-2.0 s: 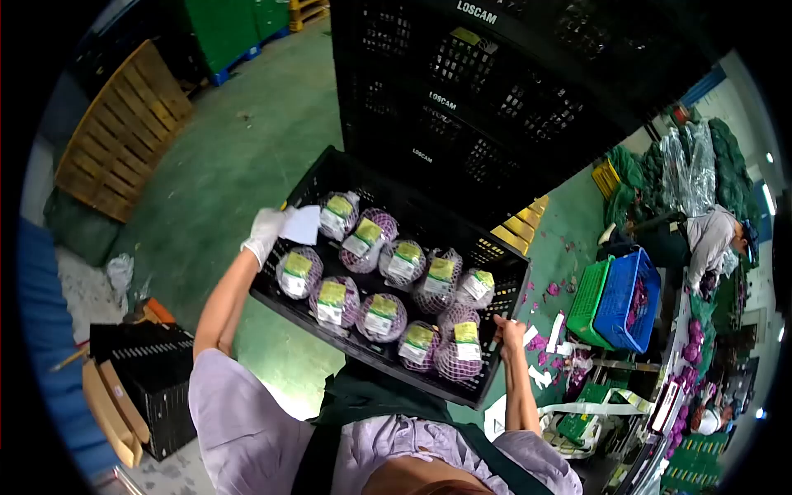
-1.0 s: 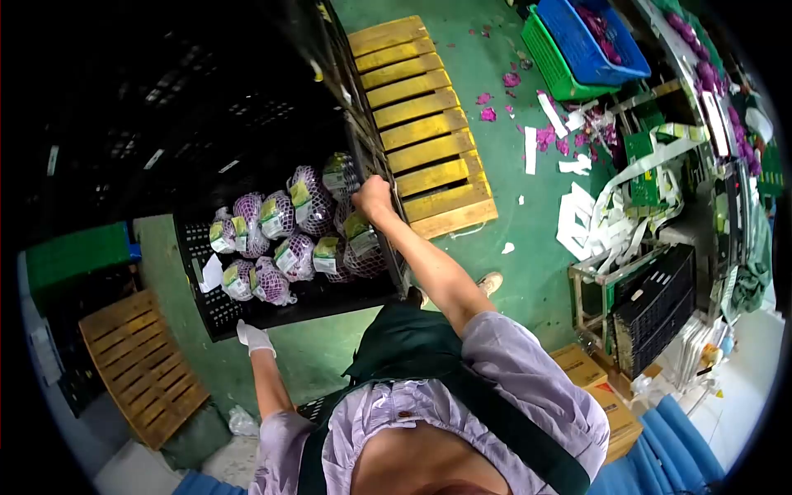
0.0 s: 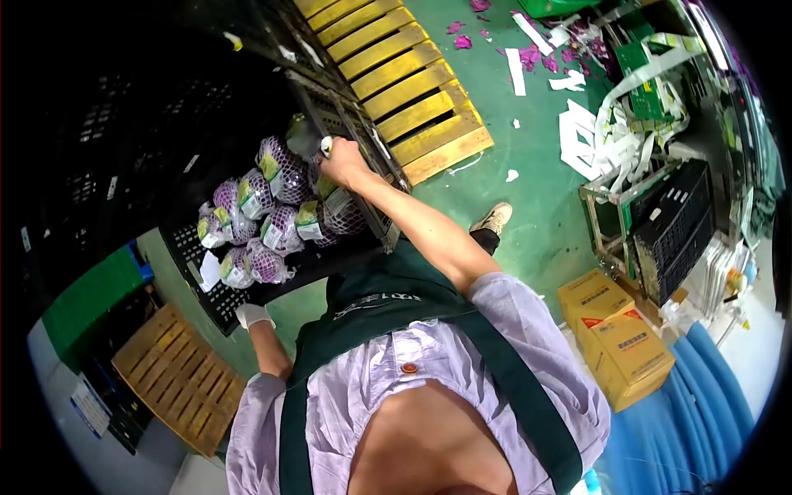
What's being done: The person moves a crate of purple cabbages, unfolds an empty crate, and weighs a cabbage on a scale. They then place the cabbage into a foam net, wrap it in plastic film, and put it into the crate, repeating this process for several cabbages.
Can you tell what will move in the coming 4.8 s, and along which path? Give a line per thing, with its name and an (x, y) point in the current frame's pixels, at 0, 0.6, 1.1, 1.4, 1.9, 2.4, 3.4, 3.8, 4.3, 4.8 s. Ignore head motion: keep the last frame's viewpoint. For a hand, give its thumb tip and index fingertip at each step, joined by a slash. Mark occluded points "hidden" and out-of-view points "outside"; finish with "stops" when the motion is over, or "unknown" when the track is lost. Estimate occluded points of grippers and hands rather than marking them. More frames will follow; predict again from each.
black crate of wrapped cabbages: (275, 217) (288, 205) (288, 205) (288, 205) hidden hidden hidden hidden hidden hidden
black folding crate: (674, 229) (674, 229) (674, 229) (674, 229) (692, 229) (690, 226) (720, 243) (692, 234) (689, 232) hidden
left hand: (239, 297)/(246, 293) (233, 296)/(241, 293) (240, 275)/(243, 275) (314, 118)/(293, 110) (598, 67)/(596, 61) (712, 141)/(708, 138) (714, 240)/(713, 229) (697, 229)/(696, 222) (686, 223)/(686, 223) unknown
right hand: (316, 157)/(331, 153) (464, 210)/(462, 213) (504, 240)/(501, 241) (574, 247)/(571, 248) (657, 235)/(654, 236) (685, 238)/(680, 244) (713, 271)/(712, 277) (669, 234)/(660, 247) (668, 250)/(660, 258) unknown

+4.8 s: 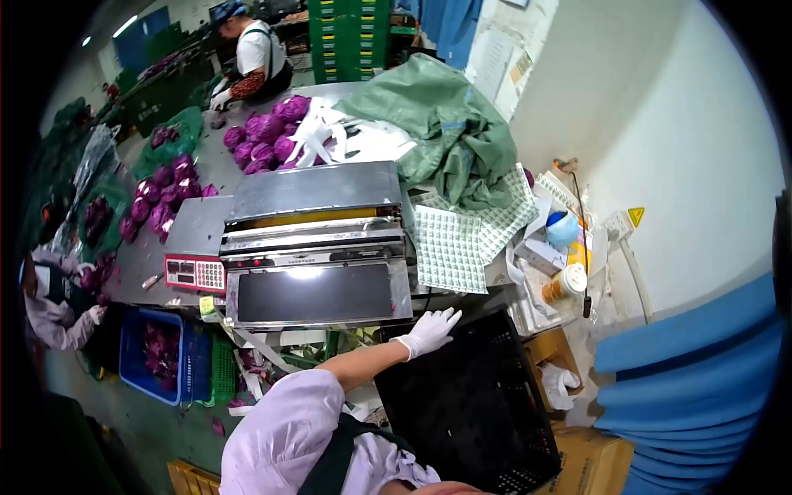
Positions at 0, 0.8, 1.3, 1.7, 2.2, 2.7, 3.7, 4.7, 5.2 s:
purple cabbage: (162, 219) (162, 219) (164, 224) (152, 227) (188, 217) (185, 223) (185, 223) (167, 226) (177, 257)
white foam net: hidden hidden hidden (360, 142) (312, 96) (176, 240) (204, 238) (162, 241) (171, 270)

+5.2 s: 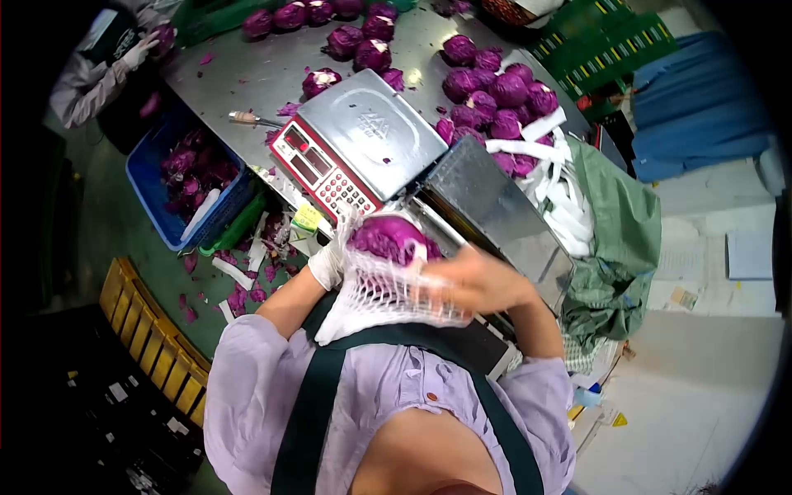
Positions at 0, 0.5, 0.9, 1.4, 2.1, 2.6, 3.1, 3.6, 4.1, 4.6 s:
purple cabbage: (389, 250) (467, 232) (530, 224) (546, 234) (546, 234) (516, 243) (432, 320) (429, 328) (441, 397) (460, 411)
white foam net: (384, 287) (471, 236) (529, 225) (546, 234) (546, 234) (516, 243) (432, 320) (429, 328) (440, 396) (460, 411)
clear plastic film sheet: hidden hidden hidden (483, 267) (557, 222) (514, 247) (442, 317) (441, 323) (459, 394) (463, 413)
left hand: (347, 200)/(401, 218) (440, 195)/(469, 199) (521, 184)/(529, 179) (446, 233)/(458, 230) (516, 193)/(532, 165) (499, 259)/(502, 224) (435, 284)/(417, 317) (429, 283)/(416, 279) (465, 377)/(463, 385) (452, 338)/(457, 343)
right hand: (431, 284)/(424, 288) (504, 224)/(492, 219) (537, 242)/(545, 226) (508, 300)/(507, 289) (591, 258)/(598, 239) (525, 273)/(541, 234) (475, 320)/(443, 334) (470, 341)/(466, 350) (507, 369)/(513, 378) (501, 409)/(482, 390)

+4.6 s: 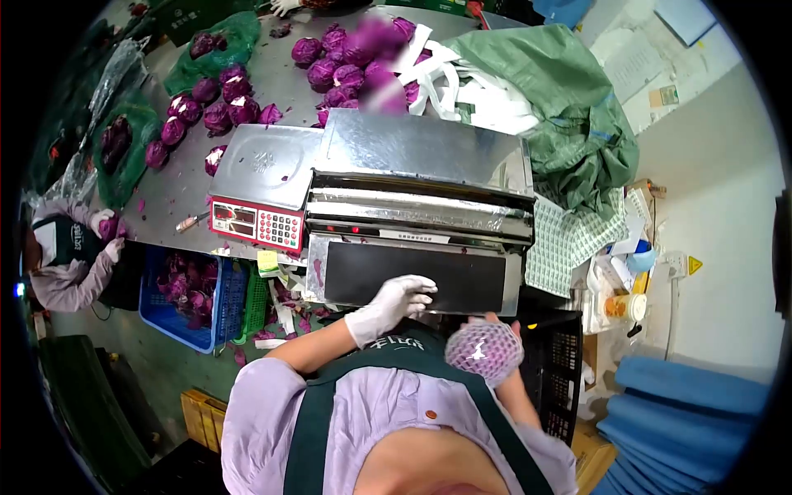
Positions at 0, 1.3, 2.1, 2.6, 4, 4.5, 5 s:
purple cabbage: (359, 49) (364, 42) (265, 136) (238, 129) (251, 178) (329, 139) (408, 134)
white foam net: hidden (410, 84) (489, 155) (417, 183) (258, 185) (332, 136) (407, 132)
left hand: (421, 284)/(431, 286) (368, 59)/(362, 30) (271, 162)/(260, 117) (358, 171)/(360, 155) (244, 170)/(271, 156) (290, 132)/(309, 125) (374, 140)/(375, 116)
right hand: (525, 327)/(490, 318) (414, 95)/(412, 80) (515, 94)/(504, 91) (357, 157)/(360, 152) (279, 122)/(270, 132) (394, 108)/(385, 98) (462, 158)/(464, 142)

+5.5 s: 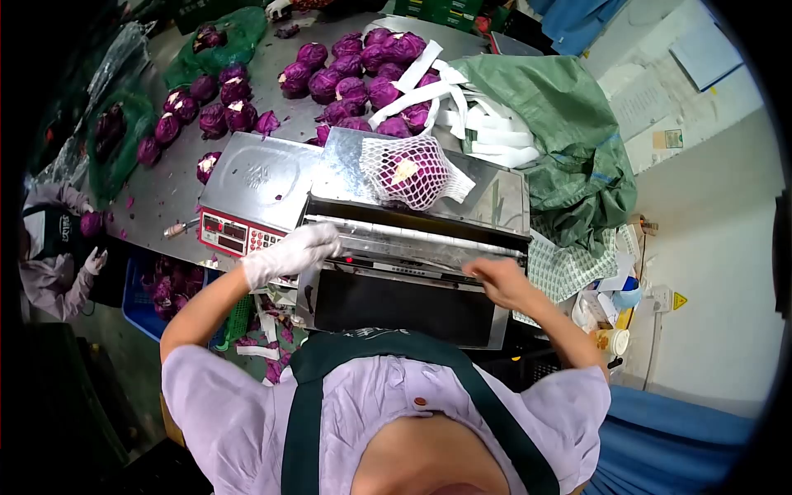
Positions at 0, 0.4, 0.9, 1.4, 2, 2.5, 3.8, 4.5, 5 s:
purple cabbage: (411, 172) (411, 172) (419, 246) (380, 313) (407, 310) (416, 402) hidden hidden hidden
white foam net: (411, 172) (411, 172) (419, 245) (381, 314) (407, 310) (416, 403) hidden hidden hidden
clear plastic film sheet: (402, 251) (421, 168) (417, 240) (390, 312) (407, 310) (416, 400) hidden hidden hidden
purple cabbage: (295, 79) (295, 79) (295, 79) (295, 79) (295, 79) (295, 79) (295, 72) (271, 86) (256, 177)
white foam net: hidden hidden hidden hidden hidden hidden (466, 137) (476, 101) (466, 253)
white foam net: hidden hidden hidden hidden hidden hidden hidden (482, 127) (462, 291)
left hand: (336, 248)/(332, 253) (385, 178)/(400, 121) (395, 249)/(402, 228) (361, 313)/(365, 317) (390, 291)/(389, 279) (433, 352)/(443, 357) (300, 83)/(275, 73) (276, 103)/(259, 71) (258, 159)/(236, 150)
right hand: (478, 271)/(470, 268) (479, 158)/(485, 127) (434, 265)/(438, 218) (438, 323)/(429, 337) (433, 316)/(437, 320) (379, 373)/(382, 353) (494, 153)/(487, 136) (516, 90)/(525, 76) (466, 152)/(460, 149)

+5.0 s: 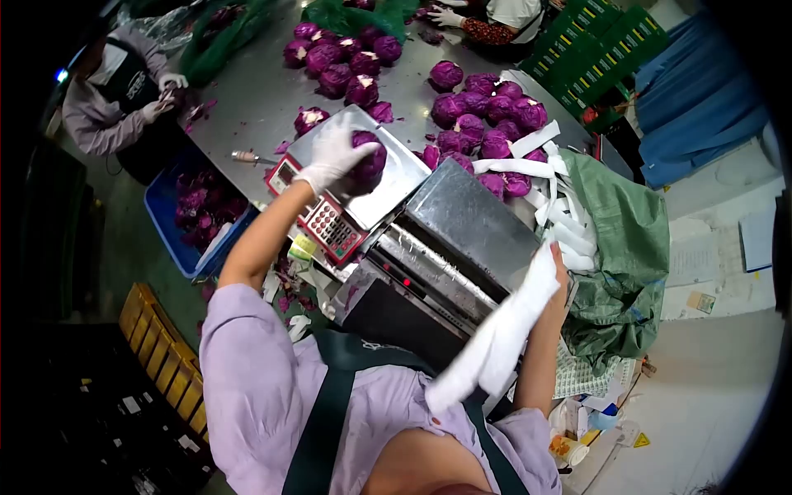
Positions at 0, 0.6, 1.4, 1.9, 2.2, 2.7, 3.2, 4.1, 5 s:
white foam net: (510, 328) (621, 213) (593, 218) (547, 274) (539, 282) (511, 336) (451, 339) (359, 212) (348, 150)
white foam net: (476, 353) (467, 216) (523, 172) stops
purple cabbage: (335, 80) (335, 80) (335, 80) (335, 80) (333, 76) (338, 122) (329, 123) stops
left hand: (377, 148)/(358, 126) (465, 207)/(469, 218) (450, 179)/(455, 173) (341, 60)/(326, 77) (333, 63)/(329, 74) (335, 120)/(353, 104) (386, 138)/(391, 122) (306, 191)/(311, 185) (324, 111)/(333, 117)
right hand: (554, 246)/(549, 240) (637, 216)/(634, 209) (544, 167)/(537, 166) (529, 223)/(529, 230) (530, 230)/(529, 243) (487, 259)/(491, 253) (454, 215)/(460, 209) (423, 217)/(417, 206) (398, 151)/(376, 156)

